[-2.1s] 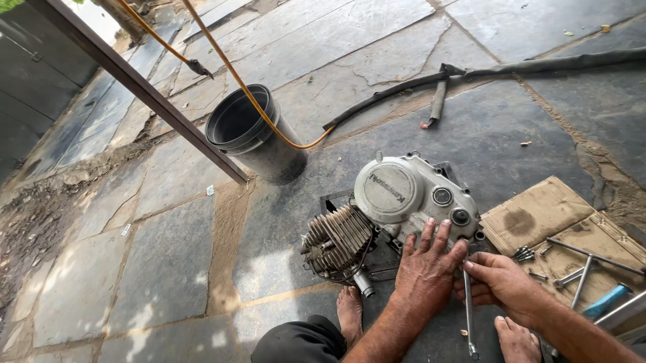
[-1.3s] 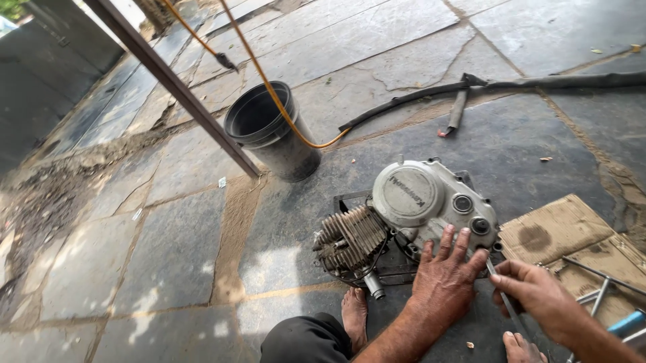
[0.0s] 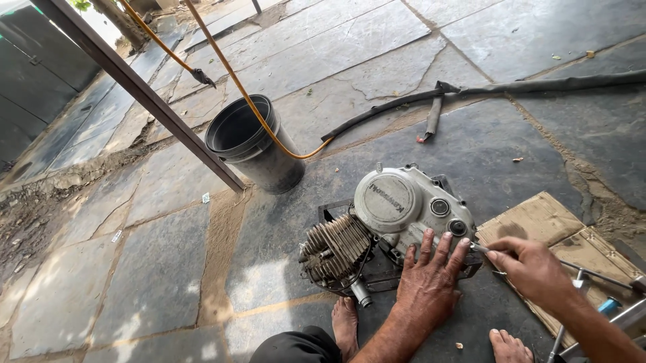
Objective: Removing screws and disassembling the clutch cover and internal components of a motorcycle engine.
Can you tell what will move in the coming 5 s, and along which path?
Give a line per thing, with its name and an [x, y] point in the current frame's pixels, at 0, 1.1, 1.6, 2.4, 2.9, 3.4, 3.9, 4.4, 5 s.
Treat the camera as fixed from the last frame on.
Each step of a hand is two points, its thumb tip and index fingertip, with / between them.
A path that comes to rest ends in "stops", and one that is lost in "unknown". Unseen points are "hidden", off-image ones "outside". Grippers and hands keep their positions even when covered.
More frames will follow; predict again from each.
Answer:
silver ring spanner: [525, 265] [522, 275] [472, 313] [514, 266] [520, 266] [471, 301] [468, 297] [467, 301] [528, 244]
left hand: [461, 295]/[465, 243] [463, 294]/[468, 251] [464, 287]/[466, 248] [453, 285]/[462, 250] [464, 293]/[467, 242] [454, 280]/[455, 236] [451, 285]/[448, 235] [449, 273]/[454, 245] [453, 283]/[460, 246]
right hand: [493, 258]/[489, 253] [489, 264]/[490, 264] [469, 269]/[462, 275] [478, 267]/[484, 266] [505, 265]/[507, 265] [463, 274]/[459, 285] [465, 270]/[456, 276] [460, 270]/[452, 278] [501, 246]/[501, 244]

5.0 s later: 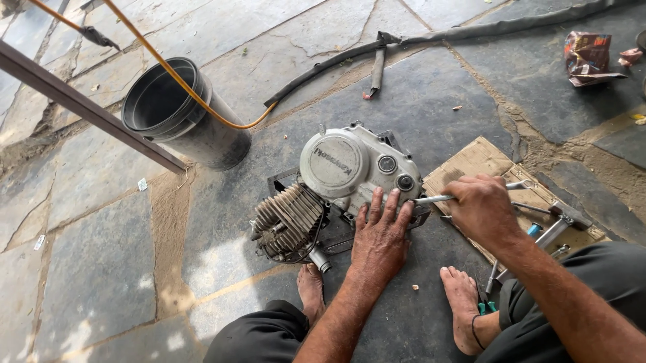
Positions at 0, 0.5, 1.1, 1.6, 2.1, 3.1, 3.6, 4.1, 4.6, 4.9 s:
silver ring spanner: [470, 193] [439, 235] [419, 254] [467, 195] [447, 234] [464, 201] [456, 222] [414, 262] [468, 196] [484, 194]
left hand: [404, 240]/[409, 204] [409, 246]/[400, 194] [410, 233]/[406, 206] [406, 240]/[409, 207] [410, 243]/[404, 195] [397, 232]/[407, 206] [406, 239]/[405, 199] [405, 231]/[406, 206] [405, 236]/[409, 204] [418, 233]/[407, 205]
right hand: [446, 198]/[446, 196] [427, 217]/[425, 223] [414, 231]/[407, 242] [433, 206]/[437, 198] [435, 217]/[433, 222] [435, 210]/[436, 205] [430, 219]/[433, 218] [410, 231]/[405, 240] [433, 206]/[435, 199] [465, 184]/[467, 180]

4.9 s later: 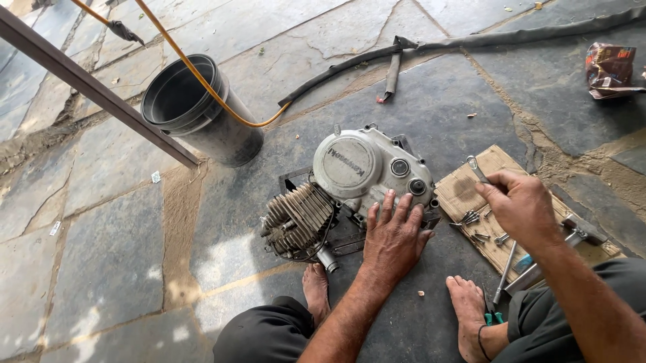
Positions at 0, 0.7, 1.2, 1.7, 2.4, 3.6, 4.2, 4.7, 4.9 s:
silver ring spanner: [499, 200] [475, 230] [470, 234] [463, 233] [462, 235] stops
left hand: [430, 236]/[419, 207] [412, 212]/[413, 207] [412, 212]/[414, 205] [410, 212]/[405, 209] [401, 212]/[400, 216] [403, 214]/[402, 217] [403, 212]/[401, 218] [407, 214]/[401, 211] [406, 211]/[400, 211]
right hand: [480, 189]/[481, 185] [451, 214]/[454, 213] [447, 219]/[454, 221] [442, 221]/[447, 221] [440, 226]/[444, 226] stops

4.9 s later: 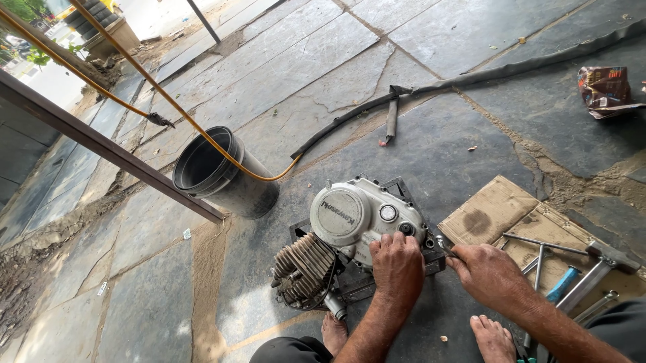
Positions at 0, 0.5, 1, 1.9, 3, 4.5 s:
left hand: [413, 250]/[408, 251] [415, 250]/[410, 252] [411, 257]/[410, 258] [411, 257]/[412, 256] [411, 258]/[410, 258] [430, 254]/[424, 254]

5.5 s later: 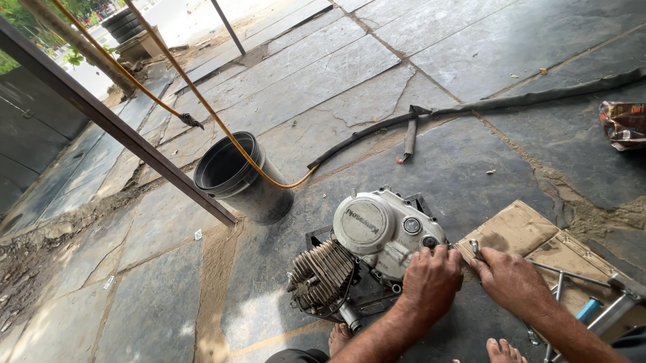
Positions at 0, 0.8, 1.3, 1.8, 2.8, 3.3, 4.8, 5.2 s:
silver ring spanner: [503, 290] [484, 277] [517, 274] [522, 303] [513, 313] [507, 297] stops
T-handle socket wrench: [557, 298] [557, 298] [557, 298] [557, 298] [557, 298] [528, 289] [513, 310] [455, 346]
small metal bolt: hidden [434, 263] [492, 245] hidden hidden hidden hidden hidden
left hand: [456, 277]/[449, 260] [436, 264]/[427, 229] [337, 224]/[326, 213] [361, 239]/[324, 208] [434, 274]/[435, 248] [439, 266]/[433, 245] [363, 233]/[337, 206] [372, 230]/[324, 212]
right hand: [475, 263]/[483, 270] [446, 259]/[443, 272] [491, 246]/[494, 252] [529, 293]/[525, 294] [528, 309]/[526, 307] [532, 324]/[540, 330] [528, 302]/[500, 314] [454, 356]/outside

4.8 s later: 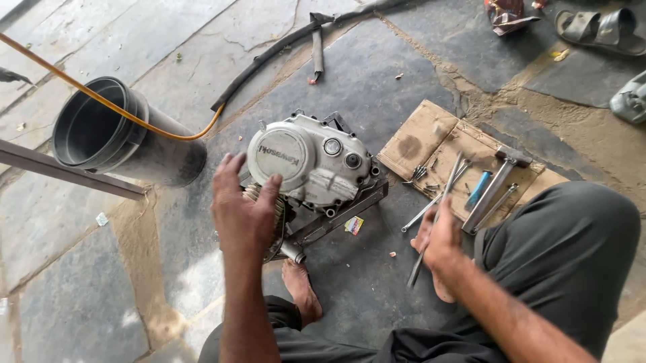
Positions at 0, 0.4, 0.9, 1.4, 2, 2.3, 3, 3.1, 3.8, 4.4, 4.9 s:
T-handle socket wrench: [437, 215] [391, 266] [384, 259] [378, 262] [369, 271] [389, 272] [378, 267] [378, 263] [382, 266] [388, 267] [444, 249]
left hand: [279, 178]/[242, 154] [293, 171]/[236, 166] [292, 173]/[242, 161] [298, 175]/[241, 162] [297, 174]/[233, 165] [291, 172]/[234, 172] [290, 171]/[234, 175] [290, 171]/[234, 175] [291, 171]/[234, 174] [274, 172]/[231, 178] [267, 174]/[236, 176]
right hand: [450, 198]/[429, 216] [397, 264]/[386, 286] [395, 257]/[384, 281] [392, 256]/[382, 281] [378, 270]/[372, 300] [394, 266]/[384, 288] [386, 267]/[379, 294] [388, 266]/[377, 293] [390, 263]/[381, 288] [378, 276]/[376, 305] [425, 246]/[413, 268]

